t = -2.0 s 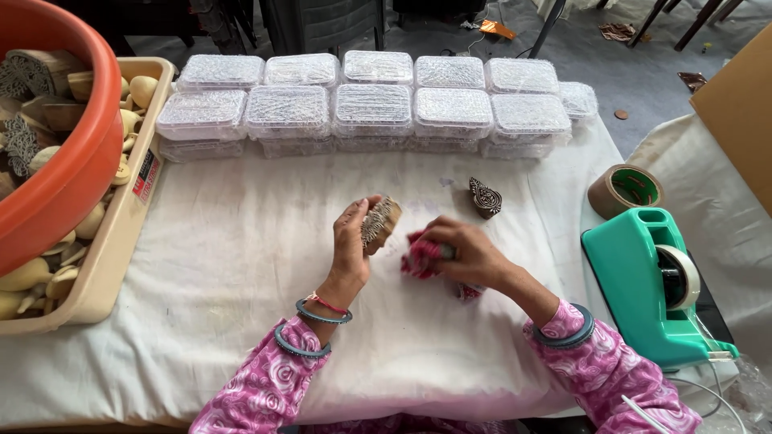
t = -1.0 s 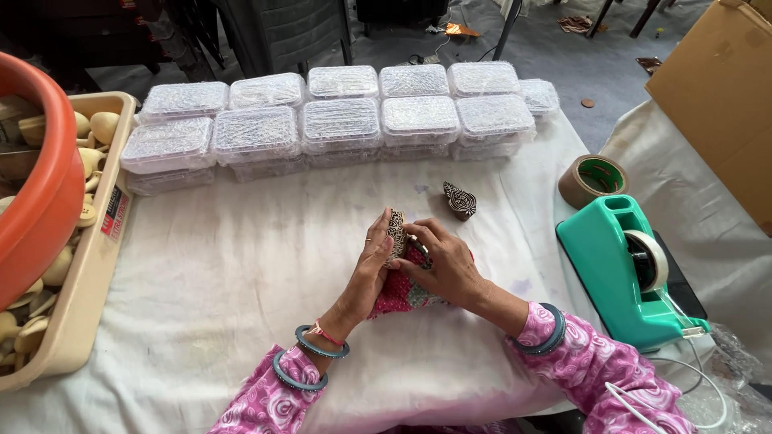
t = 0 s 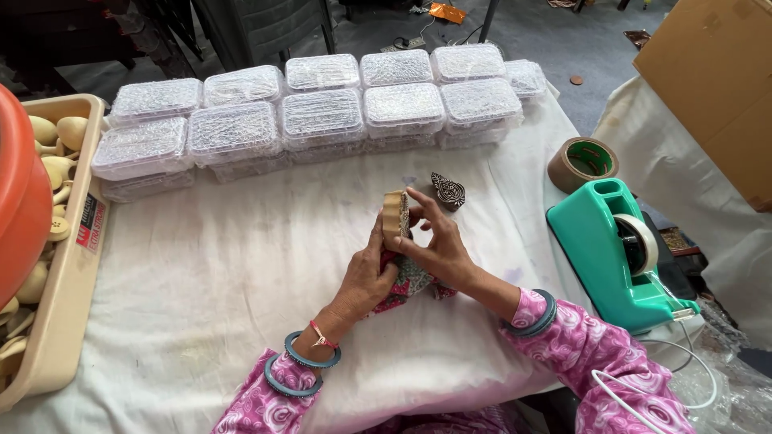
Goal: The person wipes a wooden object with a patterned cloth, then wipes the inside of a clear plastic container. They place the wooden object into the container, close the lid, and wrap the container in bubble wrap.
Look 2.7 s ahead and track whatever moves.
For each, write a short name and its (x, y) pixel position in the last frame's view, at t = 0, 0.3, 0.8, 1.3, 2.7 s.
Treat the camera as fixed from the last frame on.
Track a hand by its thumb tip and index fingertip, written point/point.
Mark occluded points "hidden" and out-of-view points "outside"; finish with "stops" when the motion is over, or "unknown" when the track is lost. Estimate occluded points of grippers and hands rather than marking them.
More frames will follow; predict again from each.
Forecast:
light carved wooden printing block: (396, 218) (438, 182) (445, 187) (423, 210) (440, 197)
left hand: (391, 265)/(381, 210) (388, 268)/(405, 237) (384, 268)/(401, 238) (383, 267)/(401, 239) (385, 253)/(389, 234)
right hand: (399, 239)/(410, 187) (436, 199)/(452, 154) (447, 206)/(449, 171) (420, 226)/(422, 194) (428, 211)/(440, 182)

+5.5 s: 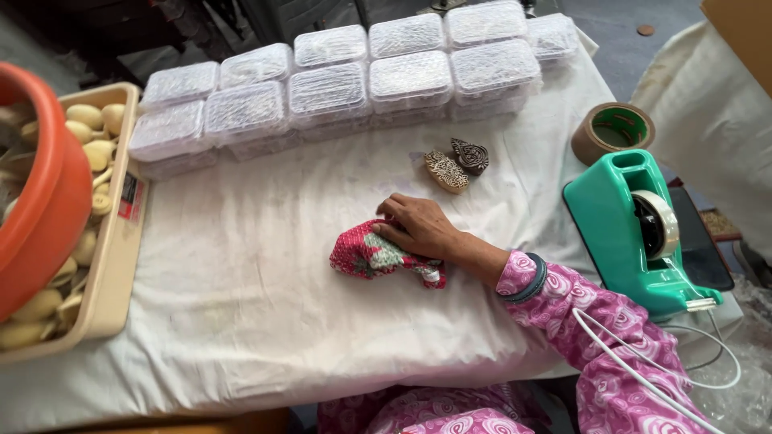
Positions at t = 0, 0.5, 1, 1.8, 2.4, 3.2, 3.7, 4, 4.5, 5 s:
red and green patterned cloth: (384, 253) (412, 202) (414, 190) (354, 204) (349, 256) (380, 255) (369, 220) (347, 259) (379, 235) (348, 260)
clear plastic container with hinged lid: hidden (317, 231) (370, 227) (381, 227) (382, 227) (350, 202) (365, 175) (355, 195) (345, 198) (356, 202)
left hand: outside/(33, 304) (234, 209)/(284, 189) (321, 195)/(314, 174) (332, 210)/(336, 193) (330, 211)/(333, 188) (335, 223)/(326, 200) (332, 215)/(333, 193) (317, 215)/(324, 191) (325, 220)/(322, 192) (332, 220)/(333, 197)
right hand: (377, 228)/(387, 220) (406, 201)/(403, 177) (414, 177)/(423, 139) (345, 238)/(331, 218) (342, 251)/(323, 221) (366, 254)/(359, 226) (361, 212)/(353, 188) (355, 266)/(327, 240) (378, 230)/(373, 200) (358, 273)/(339, 275)

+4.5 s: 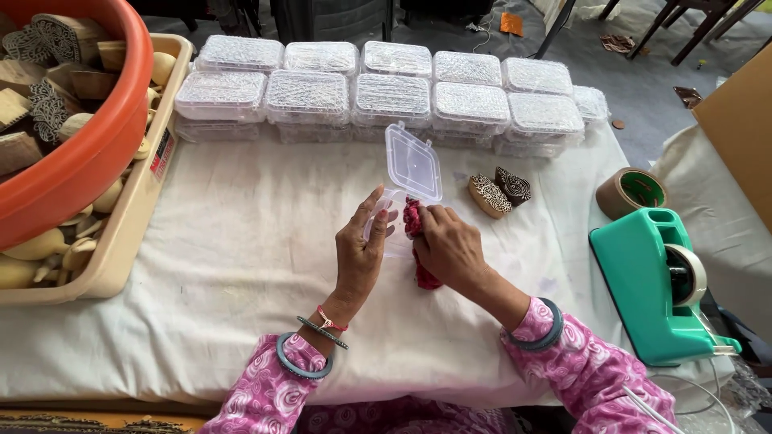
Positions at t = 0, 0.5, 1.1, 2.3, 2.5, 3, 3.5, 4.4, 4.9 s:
red and green patterned cloth: (419, 241) (397, 257) (425, 222) (424, 284) (470, 292) (425, 229) (386, 249) (386, 228) (402, 203)
clear plastic container with hinged lid: (407, 197) (414, 203) (397, 207) (405, 201) (392, 199) (393, 215) (395, 215) (408, 239) (404, 244)
left hand: (384, 212)/(382, 186) (390, 215)/(389, 194) (402, 220)/(388, 204) (384, 211)/(391, 207) (367, 201)/(381, 199) (375, 209)/(373, 197) (366, 202)/(377, 198) (368, 202)/(388, 206) (371, 202)/(390, 208)
right hand: (418, 236)/(420, 207) (402, 272)/(387, 269) (420, 247)/(406, 217) (407, 271)/(393, 255) (457, 298)/(432, 298) (421, 235)/(411, 212) (395, 260)/(378, 245) (398, 243)/(380, 231) (406, 212)/(399, 197)

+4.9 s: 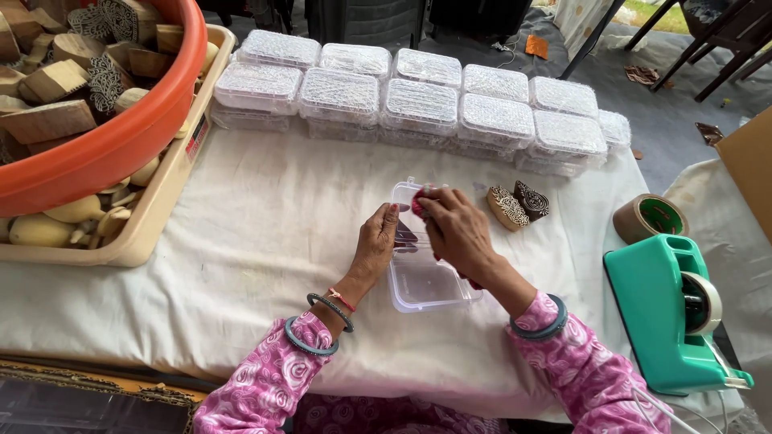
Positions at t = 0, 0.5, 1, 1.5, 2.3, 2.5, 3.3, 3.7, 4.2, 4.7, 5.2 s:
red and green patterned cloth: (425, 209) (475, 256) (410, 208) (456, 236) (451, 249) (449, 233) (462, 246) (424, 249) (505, 222) (470, 232) (458, 235)
clear plastic container with hinged lid: (422, 248) (424, 246) (425, 244) (423, 248) (428, 250) (431, 248) (435, 254) (436, 247) (437, 242) (446, 254) (474, 290)
left hand: (394, 205)/(411, 212) (392, 203)/(409, 208) (390, 203)/(407, 211) (394, 202)/(410, 207) (395, 202)/(412, 205) (401, 204)/(417, 207) (409, 213)/(421, 213) (404, 210)/(419, 213) (396, 195)/(414, 199) (438, 187)/(435, 194) (464, 209)/(460, 210)
right hand: (427, 217)/(422, 202) (457, 237)/(448, 237) (408, 235)/(399, 208) (453, 224)/(446, 211) (439, 246)/(429, 238) (452, 230)/(443, 217) (454, 222)/(447, 200) (428, 262)/(409, 250) (516, 203)/(510, 188) (481, 214)/(465, 203) (455, 238)/(453, 220)

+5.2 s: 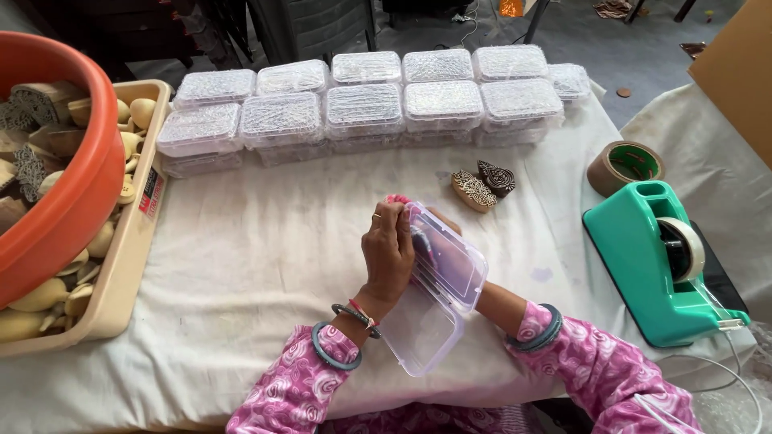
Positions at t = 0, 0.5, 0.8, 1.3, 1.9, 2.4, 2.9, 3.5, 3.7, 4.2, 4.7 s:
red and green patterned cloth: (416, 231) (404, 248) (429, 225) (399, 279) (429, 237) (421, 244) (414, 224) (394, 231) (399, 235) (396, 251) (521, 255)
clear plastic container with hinged lid: (432, 287) (398, 275) (422, 294) (355, 256) (390, 229) (357, 199) (347, 198) (387, 199) (397, 202) (366, 208) (376, 223)
left hand: (403, 208)/(401, 209) (365, 199)/(366, 200) (409, 223)/(407, 216) (322, 186)/(323, 191) (363, 202)/(376, 201) (327, 188)/(337, 187) (317, 202)/(318, 188) (360, 209)/(364, 191) (371, 212)/(373, 192) (325, 194)/(341, 189) (339, 196)/(350, 198)
right hand: (413, 235)/(408, 217) (409, 241)/(401, 231) (442, 212)/(433, 199) (406, 272)/(400, 249) (426, 212)/(427, 202) (412, 216)/(415, 193) (422, 213)/(428, 190) (394, 268)/(369, 249) (392, 275)/(374, 257) (407, 274)/(390, 261) (504, 240)/(511, 223)

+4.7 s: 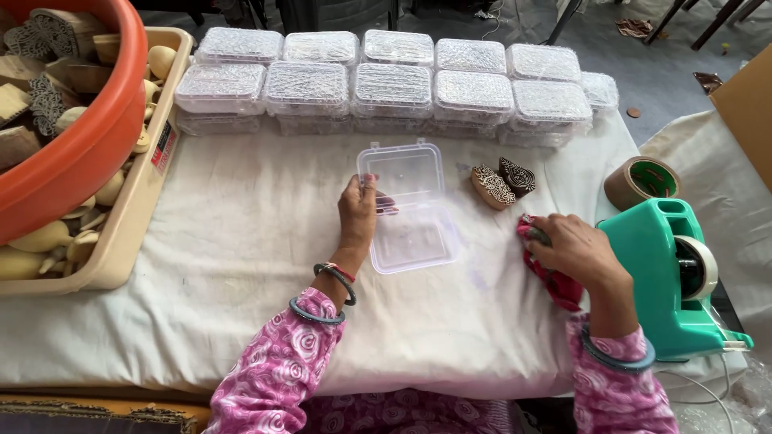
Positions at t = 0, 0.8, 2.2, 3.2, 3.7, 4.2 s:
light carved wooden printing block: (492, 187) (492, 187) (423, 212) (411, 231) stops
dark carved wooden printing block: (517, 177) (517, 177) (517, 177) (517, 177) (523, 172) (457, 211)
red and green patterned cloth: (546, 260) (566, 245) stops
clear plastic container with hinged lid: (407, 207) (410, 194) (419, 195) (425, 199) stops
left hand: (371, 176)/(381, 179) (379, 177)/(360, 153) (393, 183)/(396, 169) (400, 191)/(398, 171) stops
right hand: (531, 243)/(538, 228) (422, 254)/(418, 240) (417, 220)/(429, 198) (444, 207)/(452, 209) (512, 182)/(527, 161) (442, 227)/(449, 200)

